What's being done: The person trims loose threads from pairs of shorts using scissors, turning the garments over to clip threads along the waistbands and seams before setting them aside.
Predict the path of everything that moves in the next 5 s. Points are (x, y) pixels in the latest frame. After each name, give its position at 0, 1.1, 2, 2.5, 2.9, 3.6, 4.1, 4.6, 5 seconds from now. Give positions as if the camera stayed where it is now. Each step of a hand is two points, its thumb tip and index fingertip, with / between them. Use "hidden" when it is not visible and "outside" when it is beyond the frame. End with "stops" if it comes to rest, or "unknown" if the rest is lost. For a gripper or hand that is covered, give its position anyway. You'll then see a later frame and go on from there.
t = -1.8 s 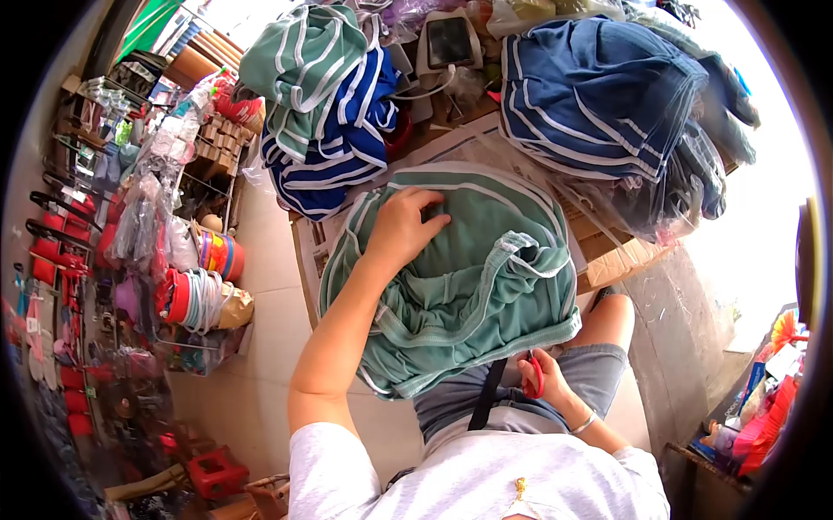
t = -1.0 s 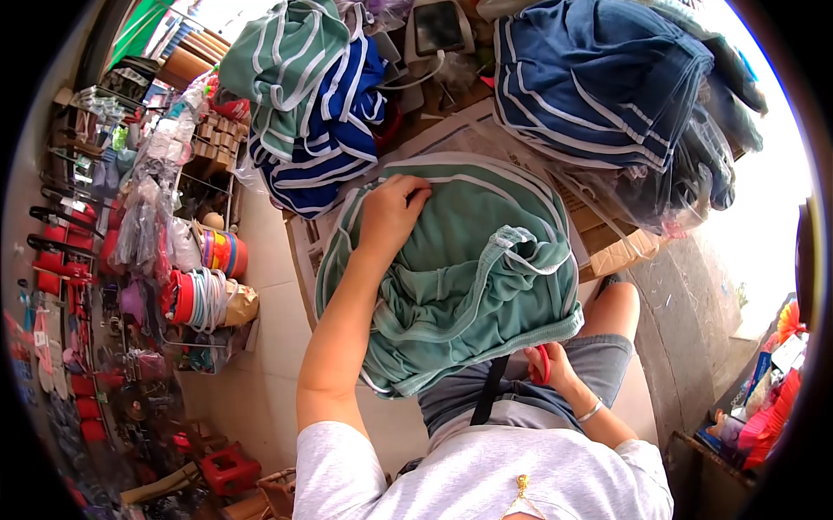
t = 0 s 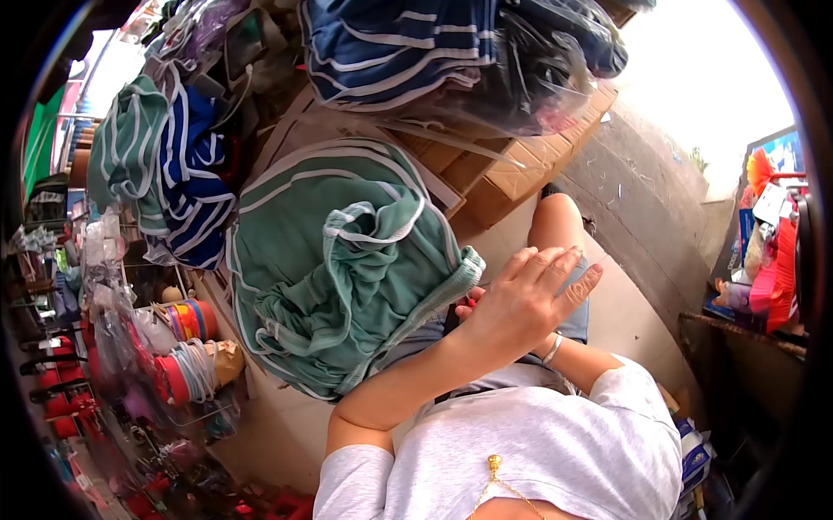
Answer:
green shorts with white stripes: (341, 266) (340, 265) (337, 260) (233, 426) (238, 453) (247, 450) (39, 265) (144, 118) (132, 96)
red-handled scissors: (466, 304) (490, 305) (492, 299) (489, 289) (484, 290) (483, 280) (496, 275) (497, 269) (489, 285)
left hand: (558, 299)/(582, 272) (402, 358)/(381, 331) (258, 248)/(226, 230) (145, 495)/(137, 478) (201, 487)/(197, 487) (217, 461)/(218, 446) unknown
right hand: (468, 315)/(470, 312) (469, 298)/(468, 292) (474, 287)/(475, 289) (474, 286)/(478, 290) (470, 287)/(476, 292) (469, 275)/(475, 280) (482, 268)/(488, 274) (481, 265)/(487, 269) (473, 281)/(480, 283)

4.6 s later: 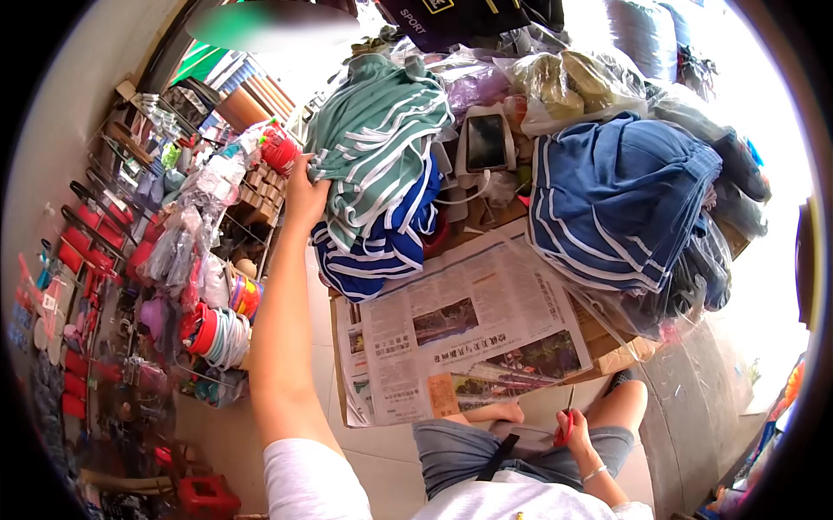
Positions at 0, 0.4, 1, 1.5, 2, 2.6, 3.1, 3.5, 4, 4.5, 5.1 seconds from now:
green shorts with white stripes: (375, 140) (400, 211) stops
stack of blue shorts with white stripes: (618, 201) (618, 201) (621, 178) (598, 135) (345, 129) (323, 228) (441, 343) (438, 345) (407, 350) (440, 352) (452, 344)
red-handled scissors: (566, 421) (556, 431) (573, 430) (577, 430) (579, 428) (571, 429) (564, 433) (549, 382) (502, 331) (567, 370) (586, 395)
left hand: (326, 174)/(316, 157) (404, 184)/(401, 134) (645, 287)/(660, 217) (615, 140)/(598, 110) outside (79, 221)/(68, 193) (378, 430)/(375, 425) (358, 408)/(341, 390) (324, 368)/(317, 358) (330, 387)/(323, 369) (520, 395)/(520, 388)
right hand: (558, 413)/(558, 418) (546, 423)/(548, 426) (563, 421)/(560, 427) (568, 420)/(563, 422) (570, 419)/(566, 426) (563, 419)/(560, 425) (556, 428)/(557, 426) (550, 387)/(549, 367) (498, 324)/(495, 325) (569, 362)/(565, 353) (579, 397)/(577, 382)

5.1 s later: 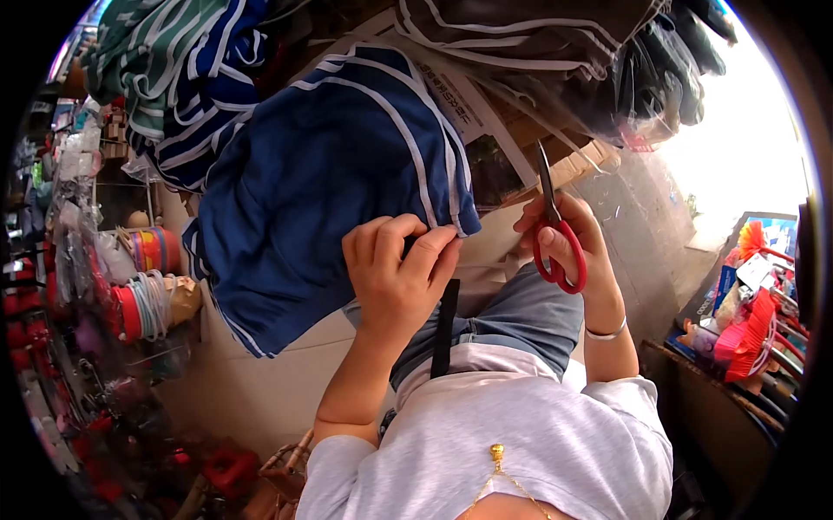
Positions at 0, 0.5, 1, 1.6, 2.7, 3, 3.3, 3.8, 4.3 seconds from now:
stack of blue shorts with white stripes: (325, 195) (339, 189) (338, 192) (346, 192) (306, 216) (302, 217) (317, 203) (285, 229) (267, 241)
red-handled scissors: (553, 229) (532, 275) (530, 270) (513, 302) (464, 315) (496, 319) (535, 146) (507, 123) (507, 123)
left hand: (446, 242)/(444, 233) (435, 242)/(427, 241) (437, 246)/(437, 244) (414, 274)/(403, 274) (286, 343)/(259, 332) (276, 343)/(254, 325) (270, 348)/(256, 327) (252, 334)/(244, 321) (225, 329)/(227, 325)
right hand: (540, 233)/(527, 209) (558, 307)/(499, 276) (545, 295)/(496, 268) (536, 341)/(481, 310) (459, 339)/(448, 317) (480, 362)/(467, 302) (511, 152)/(537, 104) (439, 269)/(419, 222) (434, 241)/(420, 213)

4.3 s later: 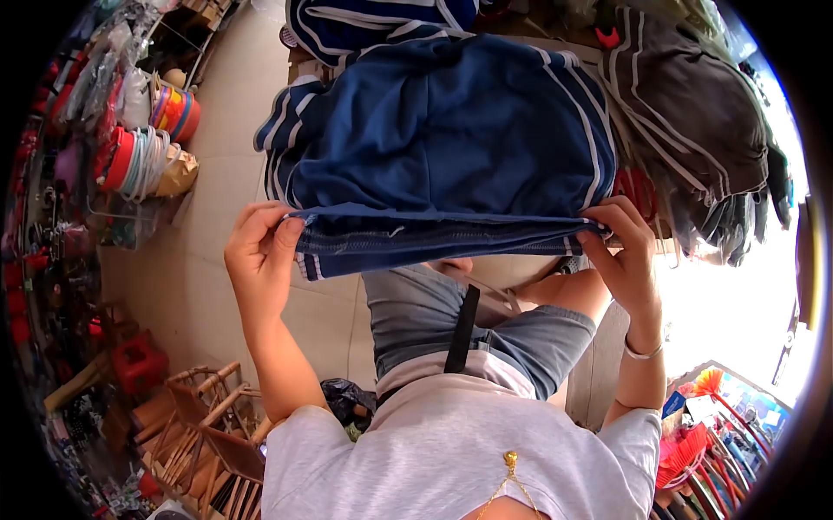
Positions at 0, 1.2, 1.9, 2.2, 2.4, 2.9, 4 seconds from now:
stack of blue shorts with white stripes: (436, 153) (466, 143) (477, 146) (504, 146) (558, 145) (613, 148) (496, 144)
left hand: (297, 217)/(295, 214) (276, 145)/(288, 114) (304, 88)/(272, 54) outside outside outside (399, 160)/(377, 99)
right hand: (576, 248)/(584, 221) (650, 141)/(639, 122) (598, 158)/(602, 148) (600, 170)/(608, 159) (606, 177)/(619, 167) (615, 192)/(630, 178) (604, 181)/(612, 173)

